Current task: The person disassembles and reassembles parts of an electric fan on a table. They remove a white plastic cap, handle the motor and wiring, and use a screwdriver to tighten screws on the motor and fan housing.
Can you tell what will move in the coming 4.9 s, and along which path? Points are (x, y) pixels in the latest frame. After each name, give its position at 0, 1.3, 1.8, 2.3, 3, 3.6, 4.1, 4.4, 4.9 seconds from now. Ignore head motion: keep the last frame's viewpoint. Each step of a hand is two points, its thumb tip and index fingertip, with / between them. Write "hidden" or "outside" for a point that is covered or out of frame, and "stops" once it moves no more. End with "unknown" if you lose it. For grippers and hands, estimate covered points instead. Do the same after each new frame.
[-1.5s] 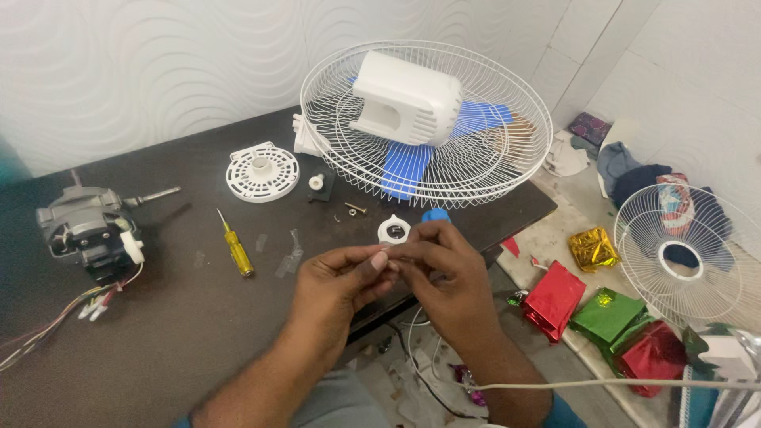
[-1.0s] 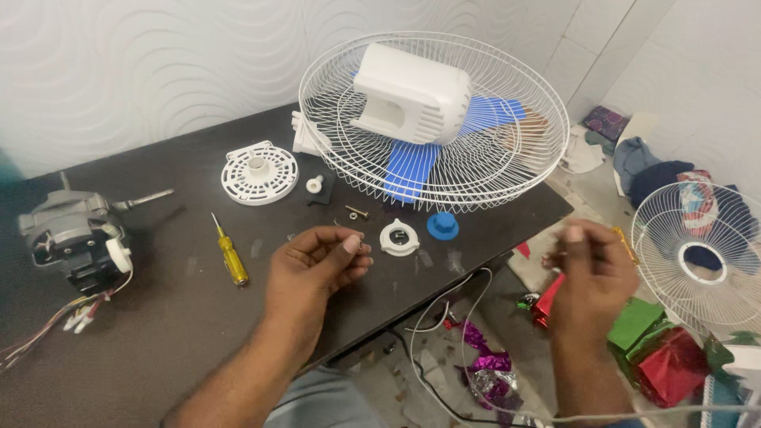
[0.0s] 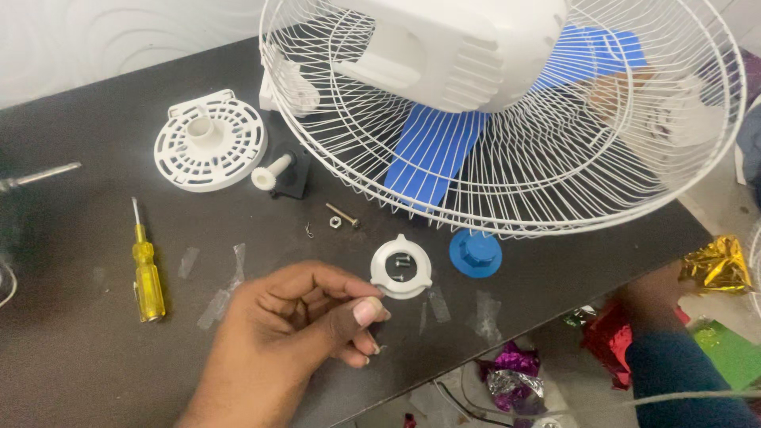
left hand: (369, 305)/(378, 299) (346, 305)/(354, 299) (256, 305)/(278, 297) (240, 316)/(255, 298) (262, 295)/(269, 272) (183, 275)/(196, 247) (98, 295)/(97, 267) outside outside
right hand: (611, 260)/(636, 245) (692, 227)/(692, 231) outside (312, 321)/(311, 304) (304, 283)/(309, 260) (345, 260)/(344, 244) (331, 273)/(334, 252) (329, 285)/(326, 256) (399, 235)/(401, 216)

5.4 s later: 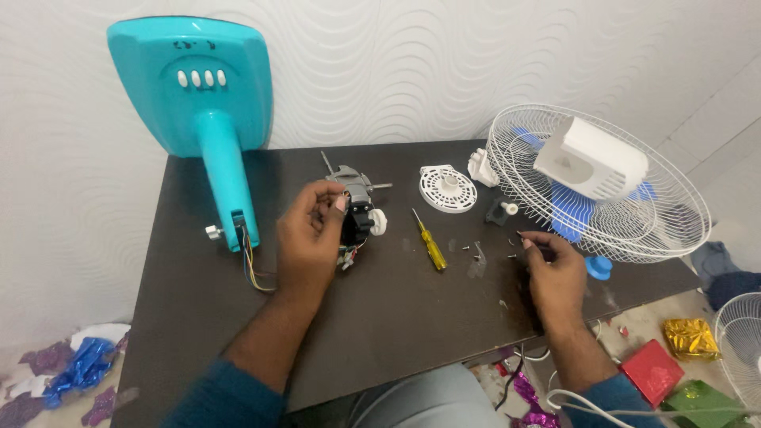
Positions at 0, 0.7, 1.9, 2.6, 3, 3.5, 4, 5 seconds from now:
left hand: (344, 199)/(346, 190) (328, 203)/(325, 190) stops
right hand: (527, 242)/(527, 236) (502, 252)/(500, 241) (477, 263)/(482, 253) (523, 240)/(527, 235) (490, 233)/(493, 227) (511, 259)/(511, 248) (491, 239)/(490, 234) (466, 252)/(463, 241)

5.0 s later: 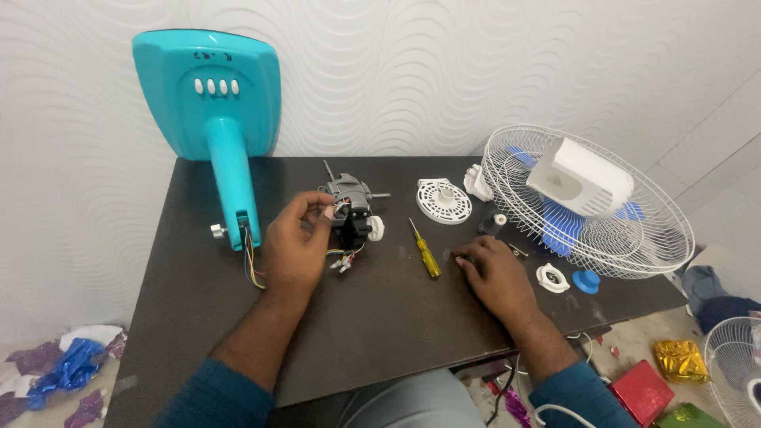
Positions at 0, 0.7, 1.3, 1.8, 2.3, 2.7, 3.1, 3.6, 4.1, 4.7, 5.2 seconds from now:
right hand: (463, 261)/(460, 251) (503, 243)/(503, 236) (492, 245)/(491, 236) (490, 245)/(487, 234) (489, 242)/(489, 238) (488, 239)/(490, 230) (489, 239)/(492, 229) (486, 244)/(486, 234) (496, 243)/(491, 233) (471, 249)/(464, 236) (476, 249)/(468, 242)

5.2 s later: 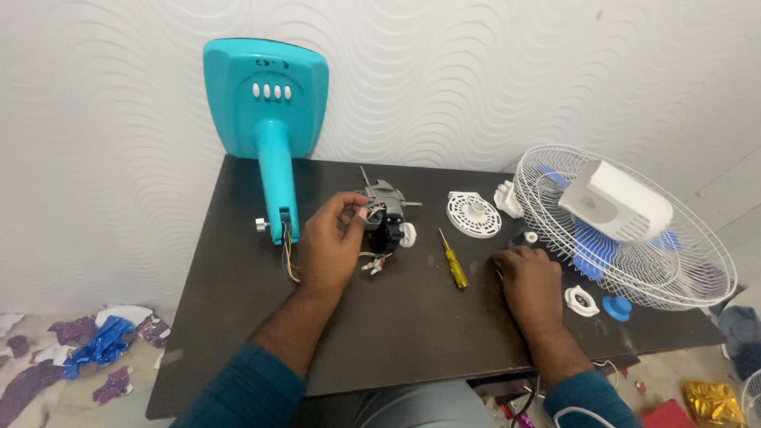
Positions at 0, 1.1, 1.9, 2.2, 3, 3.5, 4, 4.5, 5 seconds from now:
small metal screw: hidden (436, 240) (418, 240) (416, 247) (393, 236) stops
left hand: (364, 212)/(363, 199) (362, 207)/(361, 195) (379, 255)/(387, 205) (348, 241)/(366, 192) (383, 246)/(371, 198) (381, 247)/(375, 228) (385, 248)/(376, 230) (383, 246)/(373, 229) (391, 244)/(377, 229)
right hand: (504, 264)/(497, 255) (437, 247)/(437, 241) (417, 253)/(415, 242) (410, 256)/(410, 245) (390, 241)/(391, 235) (389, 241)/(390, 235) (388, 240)/(390, 234) (391, 239)/(392, 233) (441, 262)/(457, 256)

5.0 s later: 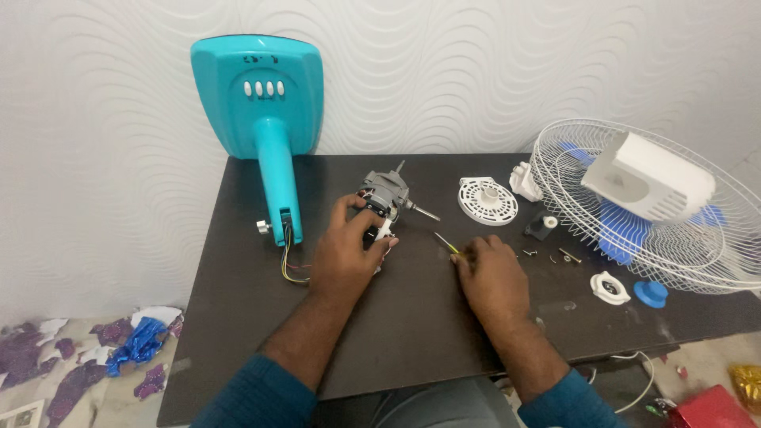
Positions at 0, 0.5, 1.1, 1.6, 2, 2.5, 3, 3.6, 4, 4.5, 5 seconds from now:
yellow screwdriver: (453, 248) (432, 259) (431, 259) (432, 259) (432, 259) (390, 236) (429, 240) (532, 243) (555, 242) (509, 239) (427, 210)
left hand: (395, 242)/(380, 226) (391, 242)/(377, 227) (393, 242)/(379, 226) (391, 243)/(378, 227) (392, 244)/(378, 227) (392, 240)/(379, 226) (389, 246)/(381, 227) (388, 246)/(381, 229) (388, 244)/(381, 226) (388, 234)/(364, 202) (381, 227)/(369, 222)
right hand: (452, 257)/(468, 249) (425, 265)/(433, 248) (424, 267)/(429, 248) (428, 266)/(430, 248) (428, 265)/(432, 247) (388, 240)/(391, 240) (434, 248)/(446, 244) (528, 246)/(538, 241) (542, 237)/(553, 238) (502, 237)/(507, 233) (430, 219)/(428, 215)

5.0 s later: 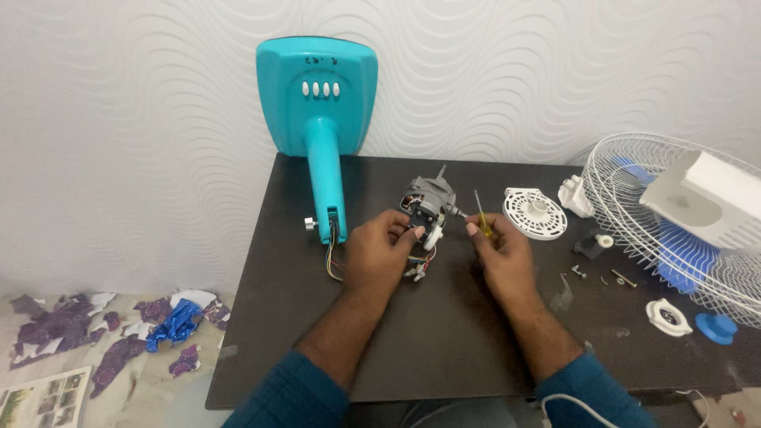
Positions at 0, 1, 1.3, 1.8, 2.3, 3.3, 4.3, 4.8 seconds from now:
grey fan motor with wires: (427, 208) (433, 207) (443, 207) (437, 206) stops
yellow screwdriver: (484, 222) (469, 236) (489, 230) (474, 236) (465, 240) (458, 240) (456, 246) (489, 226)
left hand: (420, 232)/(407, 226) (425, 244)/(412, 203) (426, 241)/(419, 211) (426, 236)/(421, 203) (426, 238)/(423, 204) (420, 235)/(417, 209) (418, 222)/(401, 196) (401, 223)/(389, 195)
right hand: (469, 228)/(467, 223) (451, 235)/(473, 213) (475, 227)/(487, 217) (456, 238)/(470, 220) (441, 245)/(464, 209) (439, 250)/(460, 225) (437, 250)/(445, 230) (476, 226)/(481, 219)

